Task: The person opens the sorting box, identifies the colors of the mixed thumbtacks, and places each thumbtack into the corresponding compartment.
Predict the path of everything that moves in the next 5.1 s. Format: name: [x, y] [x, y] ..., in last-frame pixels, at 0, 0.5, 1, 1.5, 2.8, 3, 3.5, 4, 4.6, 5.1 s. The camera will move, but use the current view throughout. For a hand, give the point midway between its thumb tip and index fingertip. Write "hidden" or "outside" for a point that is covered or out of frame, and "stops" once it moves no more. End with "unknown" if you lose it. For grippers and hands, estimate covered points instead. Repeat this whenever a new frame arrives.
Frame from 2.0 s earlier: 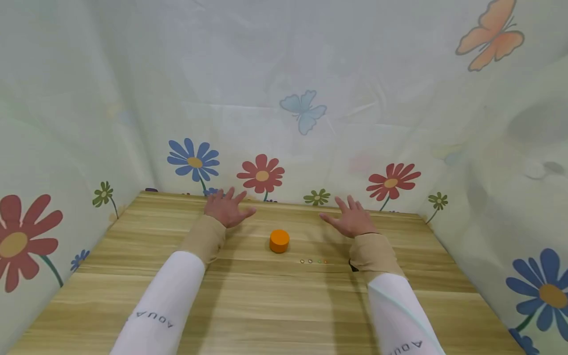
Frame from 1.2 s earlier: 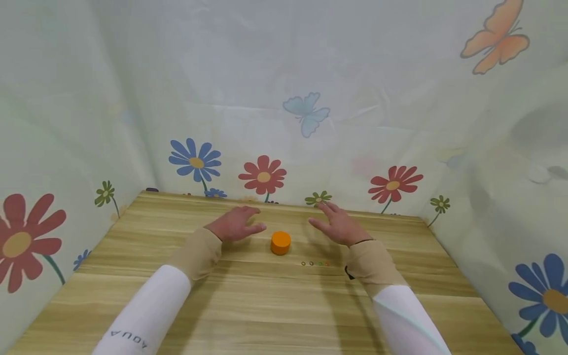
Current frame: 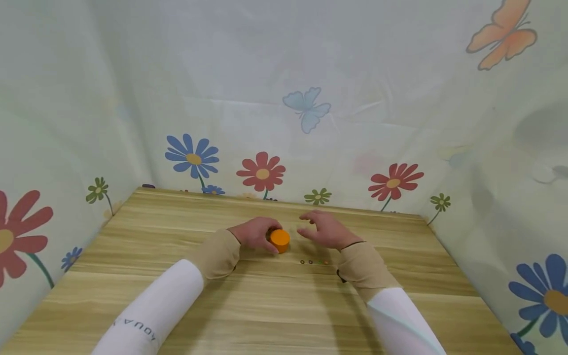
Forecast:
round orange tin base with silver interior: [280, 245] [279, 247] [279, 252] [282, 263] stops
round orange tin lid: [280, 238] [279, 240] [278, 245] [282, 257] [286, 265] stops
left hand: [285, 240] [285, 242] [284, 249] [290, 260] [291, 270] stops
right hand: [303, 223] [302, 227] [299, 235] [292, 247] [284, 269] stops

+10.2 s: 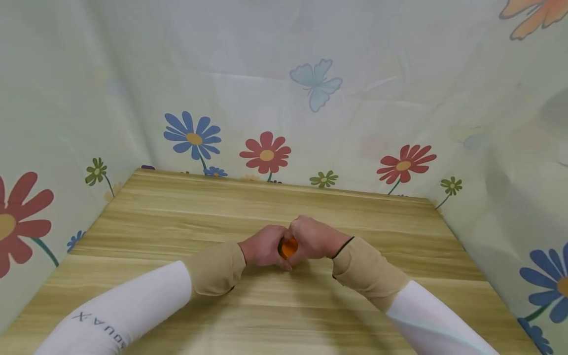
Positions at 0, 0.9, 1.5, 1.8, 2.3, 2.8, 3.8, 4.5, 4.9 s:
round orange tin lid: [289, 248] [290, 246] [290, 247] [291, 246] [294, 247] [295, 245] [312, 226] [326, 226] [329, 225]
right hand: [291, 256] [291, 253] [291, 255] [293, 252] [294, 249] [294, 245] [313, 226] [327, 225] [330, 222]

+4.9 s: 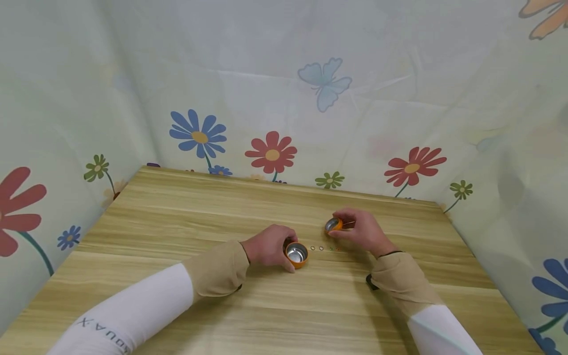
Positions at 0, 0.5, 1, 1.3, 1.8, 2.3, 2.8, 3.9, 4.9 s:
right hand: [335, 224] [338, 227] [337, 230] [338, 230] [337, 228] [325, 226] [315, 245] [318, 245] [320, 243]

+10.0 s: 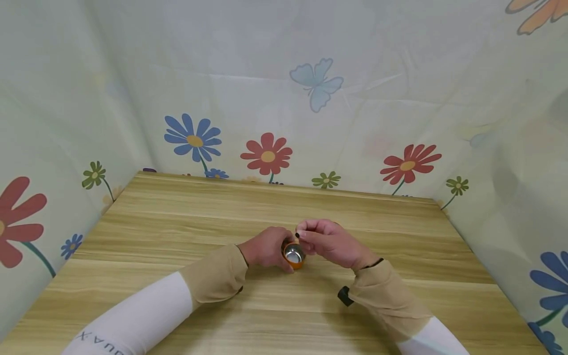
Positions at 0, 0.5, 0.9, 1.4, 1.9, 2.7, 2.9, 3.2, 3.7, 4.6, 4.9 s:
small dark thumbtack: [297, 236] [294, 243] hidden hidden hidden [291, 255] stops
right hand: [304, 236] [298, 242] [299, 247] [300, 251] [296, 252] [312, 245] [316, 243] [320, 241] stops

